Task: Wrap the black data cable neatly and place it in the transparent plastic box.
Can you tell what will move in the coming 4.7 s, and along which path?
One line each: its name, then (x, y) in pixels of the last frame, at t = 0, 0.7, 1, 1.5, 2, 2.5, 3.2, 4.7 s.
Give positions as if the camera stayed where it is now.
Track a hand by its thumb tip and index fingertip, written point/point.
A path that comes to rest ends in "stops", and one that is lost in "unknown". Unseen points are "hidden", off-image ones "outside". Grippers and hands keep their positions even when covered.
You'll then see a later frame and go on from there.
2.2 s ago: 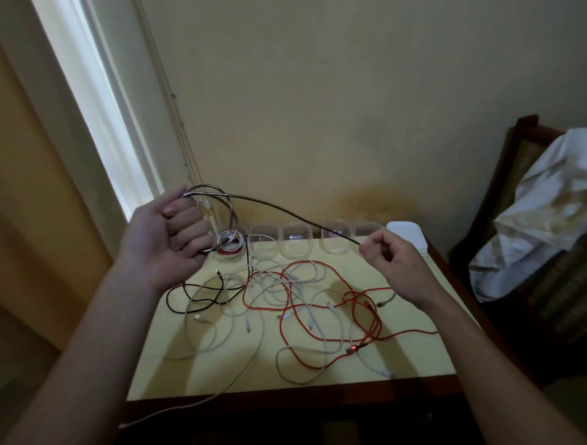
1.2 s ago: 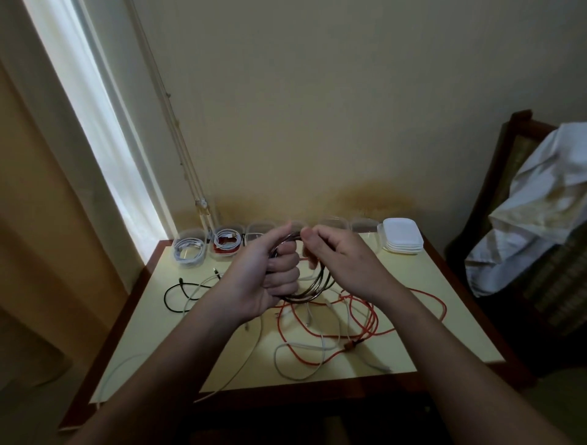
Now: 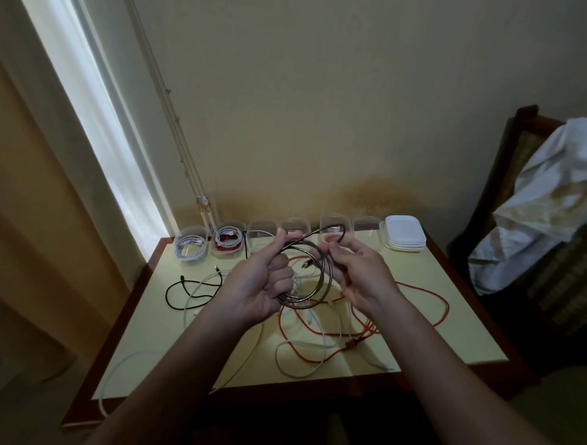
black data cable: (305, 270) (283, 260) (270, 258) (295, 245) (305, 246) (295, 264) (292, 262) (289, 256)
left hand: (285, 231)/(301, 234) (263, 221)/(280, 226) (248, 211)/(267, 215) (267, 219)/(278, 211) (272, 224)/(284, 217) (281, 240)/(289, 234) (266, 227)/(288, 227) (255, 256)/(252, 257)
right hand: (329, 247)/(323, 240) (299, 291)/(290, 264) (330, 281)/(314, 277) (309, 265)/(305, 255) (298, 255)/(290, 253) (307, 277)/(306, 266) (316, 278)/(304, 272) (306, 261)/(301, 249)

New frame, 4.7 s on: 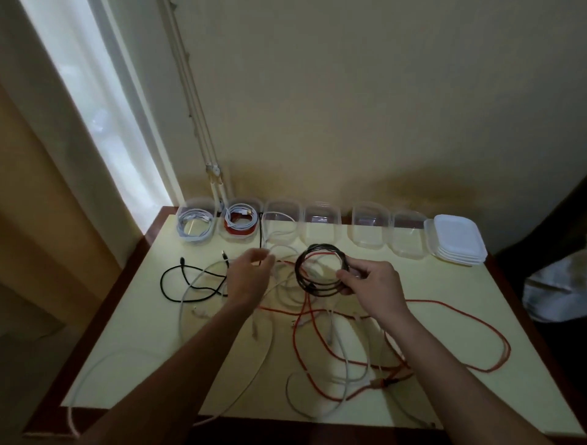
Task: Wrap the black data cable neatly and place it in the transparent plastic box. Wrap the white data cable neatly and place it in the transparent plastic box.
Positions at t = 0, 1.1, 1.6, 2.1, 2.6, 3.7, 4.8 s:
black data cable: (322, 270) (283, 216) (277, 224) (283, 232) stops
white data cable: (328, 372) (328, 372) (328, 372) (328, 372) (328, 310) (361, 262) (335, 255)
left hand: (273, 254)/(269, 253) (276, 279)/(282, 275) (276, 271)/(277, 255) (300, 313)/(290, 313) (327, 299)/(319, 306) (380, 270)/(389, 292) (312, 176)/(333, 183)
right hand: (339, 273)/(335, 256) (294, 211)/(295, 205) (286, 220)/(286, 215) (331, 306)/(325, 309) (345, 322)/(352, 341) (372, 238)/(373, 220) (393, 264)/(402, 278)

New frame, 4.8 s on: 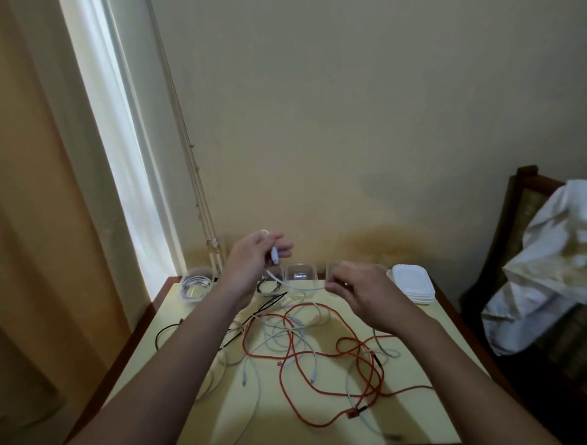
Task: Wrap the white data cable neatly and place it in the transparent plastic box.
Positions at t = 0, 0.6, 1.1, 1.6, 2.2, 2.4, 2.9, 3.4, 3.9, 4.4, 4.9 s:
white data cable: (293, 285) (308, 280) (310, 288) (253, 231) (294, 298) (304, 299) (306, 295) (248, 231) (266, 267) (311, 303) (297, 285)
left hand: (272, 236)/(285, 240) (306, 254)/(314, 277) (309, 265)/(300, 275) (221, 225)/(212, 231) (307, 274)/(314, 292) (299, 270)/(291, 280) (303, 254)/(304, 281) (221, 215)/(210, 231) (266, 244)/(273, 252) (305, 268)/(296, 284) (286, 252)/(306, 258)
right hand: (325, 284)/(330, 291) (318, 255)/(323, 254) (311, 256)/(313, 265) (338, 281)/(342, 286) (304, 269)/(308, 280) (301, 254)/(306, 262) (303, 250)/(311, 276) (350, 257)/(363, 277) (323, 285)/(330, 292) (308, 266)/(309, 277) (325, 272)/(317, 278)

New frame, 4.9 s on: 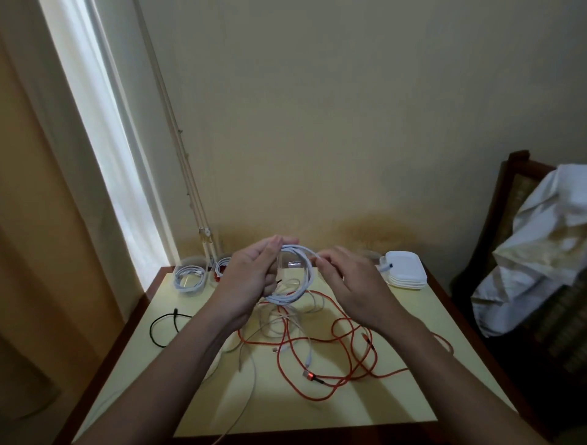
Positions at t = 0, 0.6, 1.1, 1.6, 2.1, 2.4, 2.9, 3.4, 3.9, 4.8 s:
white data cable: (292, 273) (302, 282) (302, 290) (297, 281) (287, 260) (301, 277) (294, 276) (281, 266) (291, 270) (299, 273)
left hand: (279, 238)/(299, 244) (288, 248)/(306, 250) (292, 253)/(308, 256) (285, 246)/(300, 252) (269, 225)/(287, 229) (290, 240)/(309, 244) (281, 241)/(297, 246) (265, 231)/(283, 231) (265, 238)/(278, 236) (271, 248)/(287, 247)
right hand: (319, 258)/(311, 264) (330, 261)/(332, 254) (308, 287)/(297, 278) (294, 296)/(291, 277) (288, 272)/(285, 284) (288, 288)/(286, 292) (286, 287)/(285, 289) (306, 286)/(306, 274) (322, 284)/(317, 288) (303, 270)/(291, 271)

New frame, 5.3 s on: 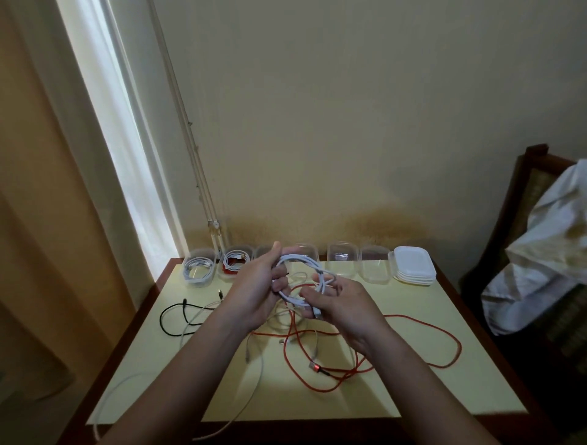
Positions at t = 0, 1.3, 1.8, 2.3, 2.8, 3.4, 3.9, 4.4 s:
white data cable: (301, 280) (289, 289) (278, 269) (273, 256) (267, 264) stops
white data cable: (292, 318) (292, 318) (292, 318) (292, 318) (292, 318) (292, 318) (305, 313) (299, 320)
left hand: (280, 246)/(303, 252) (266, 276)/(278, 275) (259, 269)/(264, 276) (263, 294)/(252, 286) (262, 294)/(252, 285) (262, 295)/(251, 288) (278, 326)/(269, 306) (301, 310)/(304, 322)
right hand: (301, 291)/(306, 280) (303, 290)/(291, 298) (289, 269)/(286, 279) (283, 246)/(286, 259) (266, 259)/(278, 262) (271, 257)/(273, 254) (312, 350)/(307, 341) (303, 337)/(301, 332)

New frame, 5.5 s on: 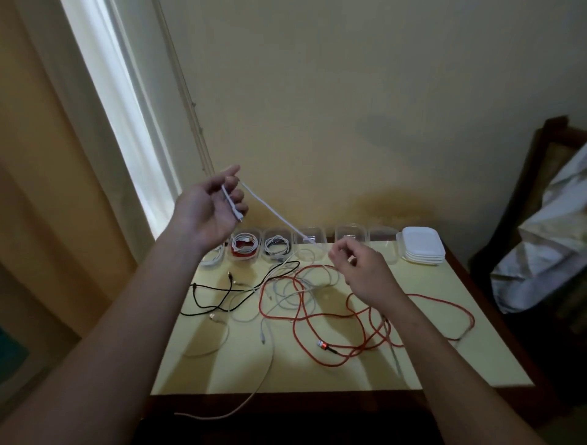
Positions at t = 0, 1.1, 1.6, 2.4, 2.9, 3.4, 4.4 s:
white data cable: (266, 206) (323, 284) (313, 271) (300, 282) (322, 295) (321, 291) (275, 256)
left hand: (234, 178)/(242, 169) (319, 238)/(326, 263) (303, 233)/(324, 236) (290, 246)/(301, 232) (316, 254)/(338, 260) (310, 257)/(334, 252) (261, 234)/(271, 219)
right hand: (330, 249)/(330, 258) (327, 242)/(333, 266) (344, 237)/(345, 262) (319, 284)/(316, 288) (331, 248)/(336, 247) (332, 257)/(330, 271) (322, 298)/(315, 301)

